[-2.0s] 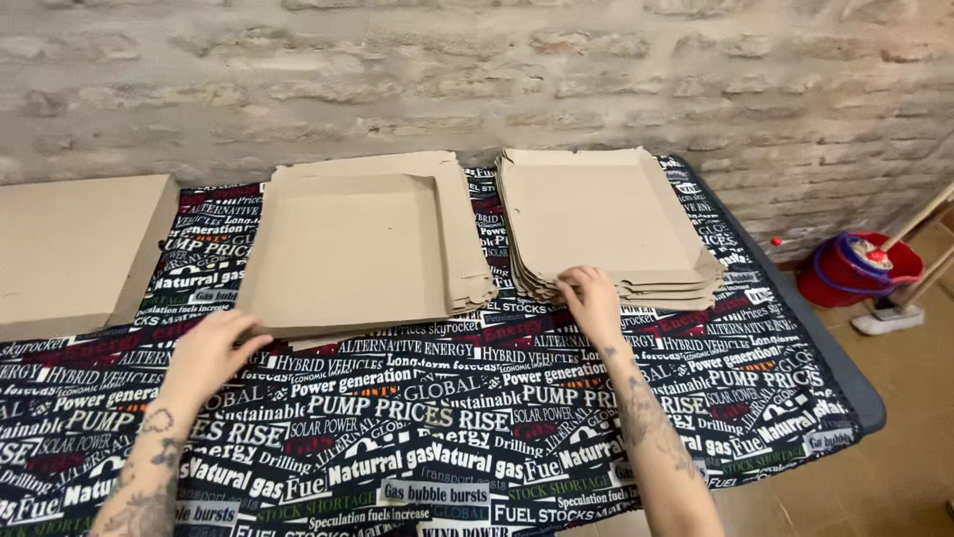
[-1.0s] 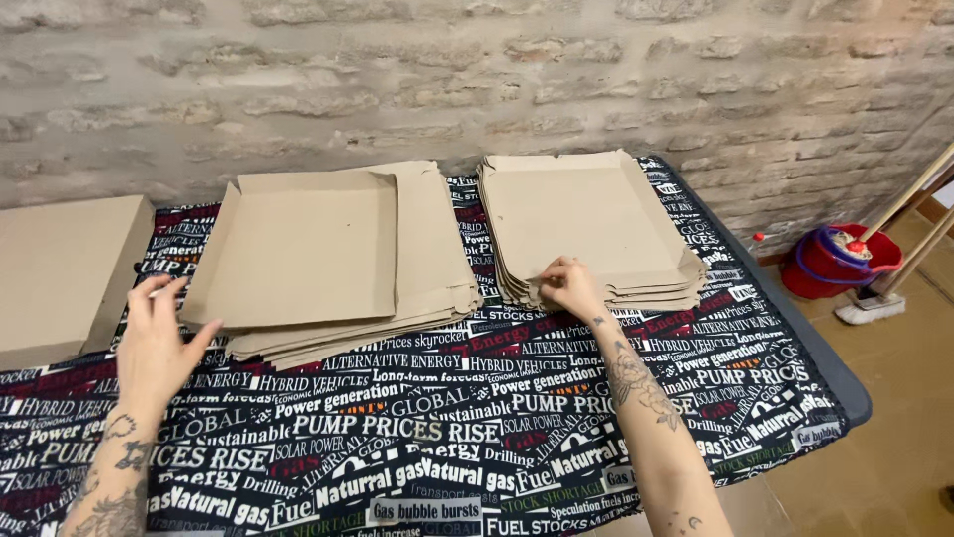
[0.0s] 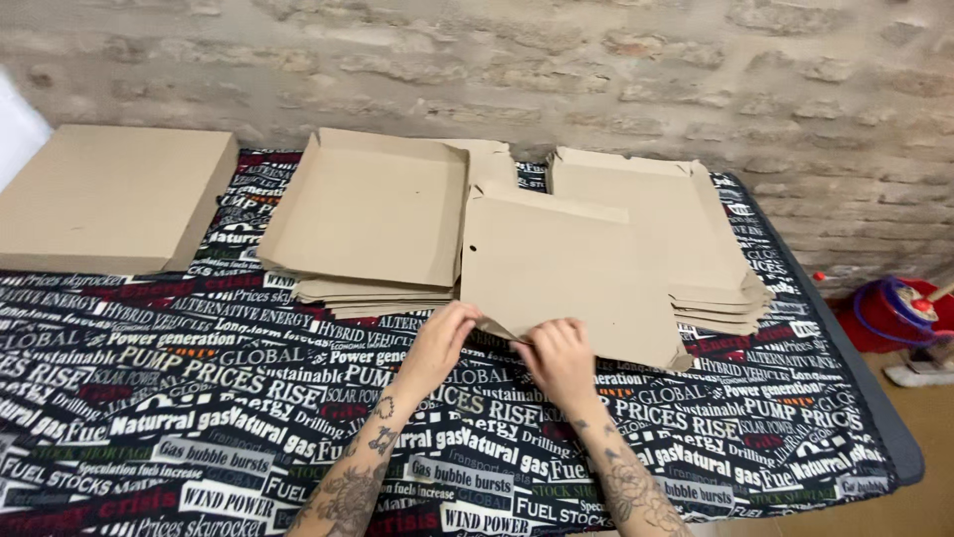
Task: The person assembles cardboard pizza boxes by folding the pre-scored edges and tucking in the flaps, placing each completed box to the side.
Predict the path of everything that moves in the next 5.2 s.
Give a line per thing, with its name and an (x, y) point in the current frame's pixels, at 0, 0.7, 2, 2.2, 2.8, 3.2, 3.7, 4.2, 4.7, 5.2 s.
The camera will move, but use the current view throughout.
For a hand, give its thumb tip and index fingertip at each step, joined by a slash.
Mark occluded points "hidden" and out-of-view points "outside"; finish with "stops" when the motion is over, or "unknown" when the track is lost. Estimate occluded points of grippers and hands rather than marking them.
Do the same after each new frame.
cardboard pizza box lid: (569, 276) (571, 268) (615, 303) (600, 290) (575, 277) (566, 265) (569, 266) (595, 299) (576, 278) (570, 269)
left hand: (472, 322)/(480, 319) (473, 322)/(476, 318) (469, 324)/(489, 305) (500, 359)/(521, 341) (480, 333)/(479, 330) (457, 313)/(460, 312) (471, 322)/(470, 321) (474, 323)/(478, 307) (511, 377)/(526, 345) (494, 349)/(486, 339)
right hand: (519, 342)/(525, 340) (548, 334)/(540, 332) (558, 356)/(561, 371) (521, 306)/(521, 316) (549, 358)/(552, 345) (587, 341)/(586, 340) (584, 343)/(581, 345) (590, 386)/(596, 392) (496, 299)/(503, 305) (592, 360)/(590, 353)

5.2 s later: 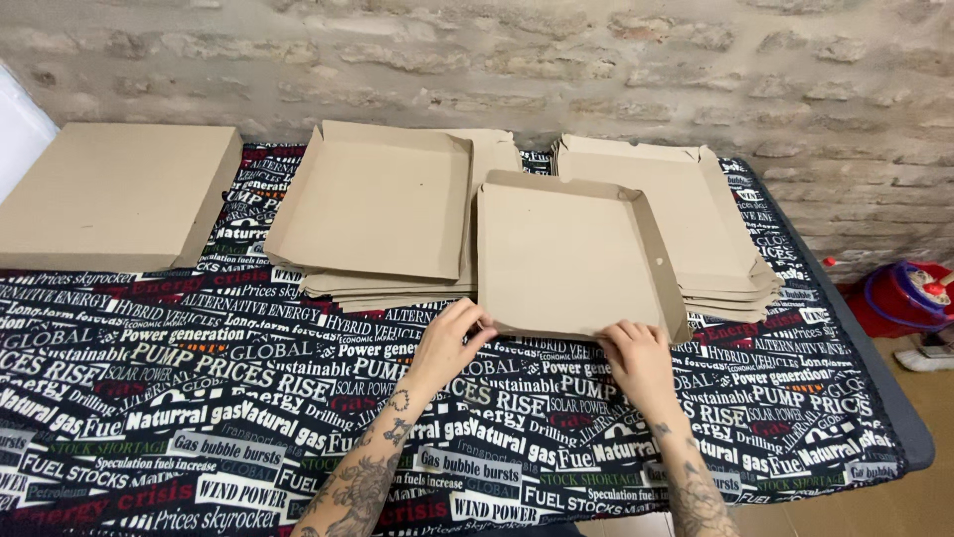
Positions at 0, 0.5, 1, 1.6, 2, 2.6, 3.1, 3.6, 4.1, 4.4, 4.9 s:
cardboard pizza box base: (377, 200) (377, 200) (377, 200) (377, 200) (377, 200) (377, 200) (377, 200) (377, 200) (384, 214) (383, 241) (241, 288)
cardboard pizza box lid: (574, 257) (603, 291) (608, 270) (605, 275) (602, 277) (593, 274) (613, 287) (686, 272) (663, 146) (673, 108) (575, 130)
left hand: (499, 337)/(491, 327) (489, 280)/(489, 281) (533, 355)/(537, 343) (519, 337)/(511, 338) (511, 345)/(503, 344) (516, 366)/(518, 344) (518, 393)/(520, 388) (318, 261)/(295, 219) (319, 289)/(311, 288) (397, 327)/(356, 264) (446, 213)/(437, 209)
right hand: (597, 346)/(595, 340) (699, 387)/(657, 352) (607, 353)/(609, 349) (573, 354)/(566, 353) (572, 359)/(566, 359) (571, 360)/(572, 358) (619, 365)/(621, 360) (675, 342)/(702, 351) (649, 217)/(680, 207) (660, 200)/(706, 183) (581, 252)/(620, 202)

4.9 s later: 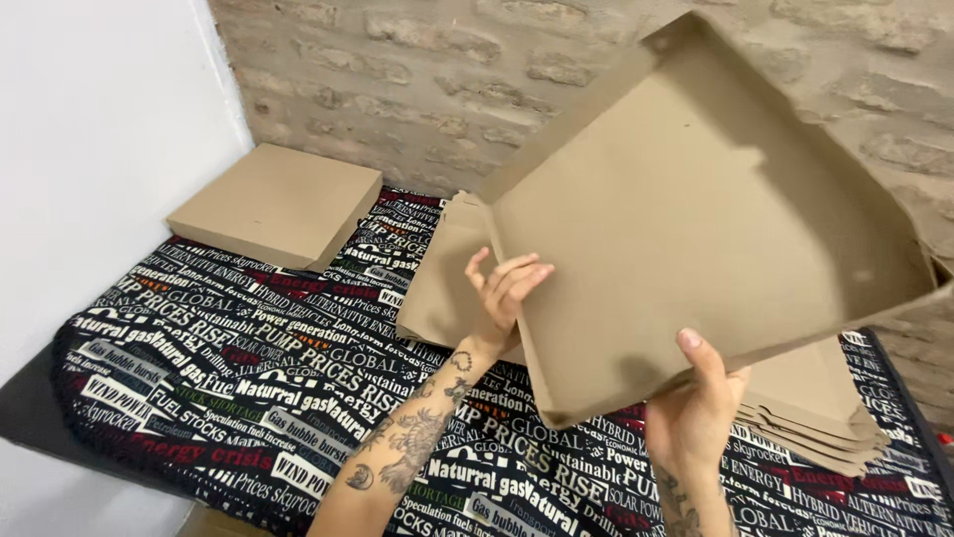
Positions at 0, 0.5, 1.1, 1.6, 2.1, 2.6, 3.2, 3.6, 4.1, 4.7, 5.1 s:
cardboard pizza box base: (447, 283) (447, 283) (447, 283) (476, 275) (454, 313) (443, 327) (481, 347) hidden hidden hidden hidden
cardboard pizza box lid: (693, 231) (573, 201) (619, 171) (509, 207) (511, 264) (511, 277) stops
left hand: (550, 277)/(548, 272) (594, 332)/(611, 337) (425, 358)/(414, 319) (434, 347)/(422, 340) (433, 341)/(420, 308) (433, 336)/(388, 280) (429, 345)/(403, 284) (427, 347)/(407, 287) (432, 339)/(414, 283) (410, 323)/(409, 297) (430, 329)/(412, 305)
right hand: (684, 338)/(727, 303) (589, 335)/(600, 312) (662, 258)/(661, 234) (556, 234)/(555, 221) (539, 309)/(531, 290) (523, 362)/(510, 331) (571, 421)/(608, 338) (569, 402)/(600, 346) (568, 389)/(551, 376) (580, 373)/(581, 377) (595, 374)/(591, 380)

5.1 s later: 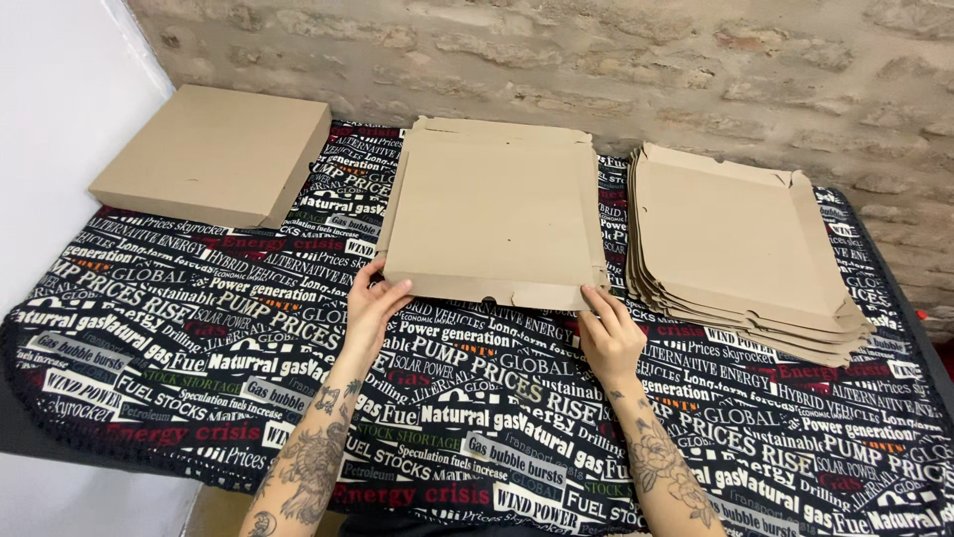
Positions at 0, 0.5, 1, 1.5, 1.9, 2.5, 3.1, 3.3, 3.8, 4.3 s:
cardboard pizza box lid: (493, 216) (498, 211) (492, 206) (492, 206) (492, 209) (438, 248) (470, 306) (526, 258) (459, 215) (199, 165)
left hand: (408, 280)/(386, 256) (402, 284)/(378, 255) (406, 275)/(380, 226) (406, 274)/(402, 237) (428, 275)/(406, 247) (370, 264)/(308, 248) (348, 255)/(343, 233) (343, 285)/(370, 253) (401, 326)/(349, 304) (234, 227)/(159, 230)
right hand: (585, 306)/(582, 312) (584, 307)/(579, 309) (576, 303)/(592, 247) (581, 292)/(580, 254) (572, 307)/(576, 275) (556, 307)/(558, 307) (569, 314)/(569, 302) (609, 306)/(608, 294) (556, 324)/(567, 289) (547, 313)/(567, 272)

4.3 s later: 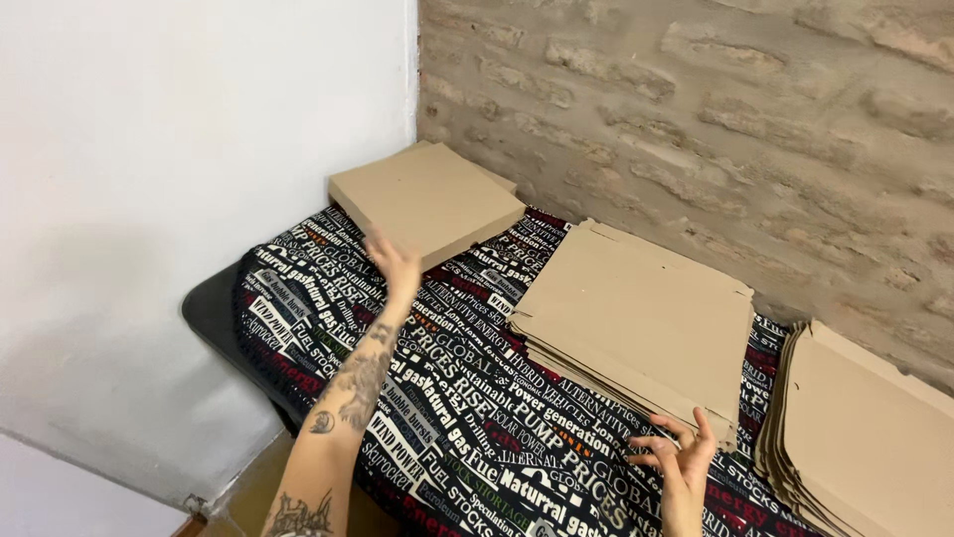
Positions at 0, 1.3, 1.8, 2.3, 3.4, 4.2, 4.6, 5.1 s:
cardboard pizza box base: (634, 321) (634, 321) (637, 309) (634, 304) (670, 373) (675, 360) stops
left hand: (424, 250)/(376, 233) (592, 346)/(596, 302) (639, 402)/(638, 358) (611, 377)/(626, 361) (579, 326)/(578, 304) (566, 382)/(571, 381) (562, 372)/(562, 371) (569, 386)/(571, 381)
right hand: (663, 437)/(697, 406) (799, 490)/(821, 468) (686, 463)/(691, 423) (679, 453)/(685, 428) (656, 462)/(662, 458) (687, 455)/(684, 453) (675, 455)/(669, 454) (662, 455)/(655, 453)

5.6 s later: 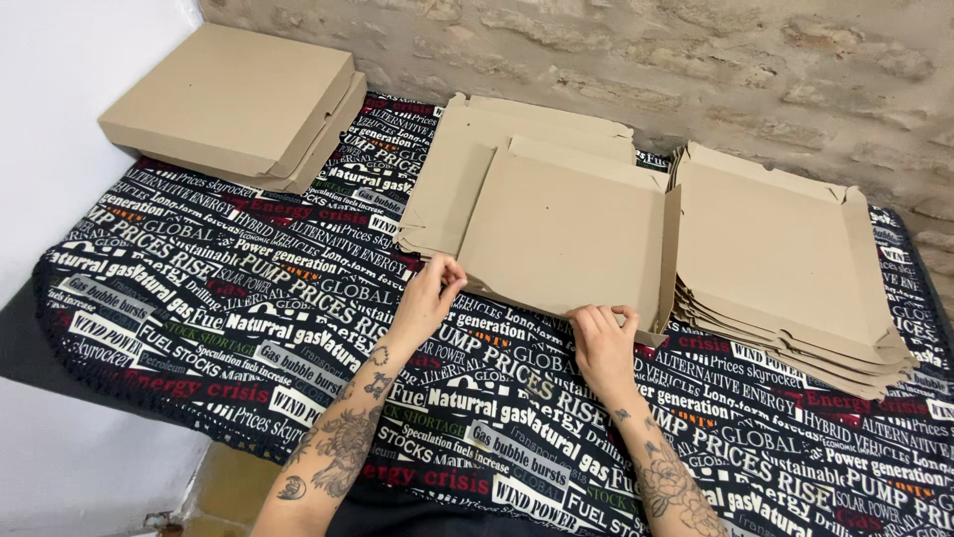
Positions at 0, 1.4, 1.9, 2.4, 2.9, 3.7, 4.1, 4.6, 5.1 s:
cardboard pizza box base: (563, 236) (540, 249) (546, 247) (542, 270) (561, 274) (496, 213) (476, 170) (485, 170) (485, 170)
cardboard pizza box lid: (780, 251) (780, 251) (780, 251) (780, 251) (780, 251) (780, 251) (795, 251) (689, 291) (671, 273)
left hand: (467, 281)/(459, 275) (460, 297)/(472, 279) (529, 371)/(525, 339) (425, 303)/(425, 297) (484, 286)/(465, 238) (406, 273)/(391, 276) (398, 226)/(377, 174) (580, 350)/(607, 325) (548, 316)/(552, 315)
right hand: (574, 321)/(568, 321) (611, 317)/(606, 312) (584, 324)/(590, 322) (652, 331)/(630, 313) (558, 361)/(567, 359) (713, 316)/(710, 307) (719, 279)/(713, 273) (590, 339)/(591, 343) (636, 348)/(636, 353)

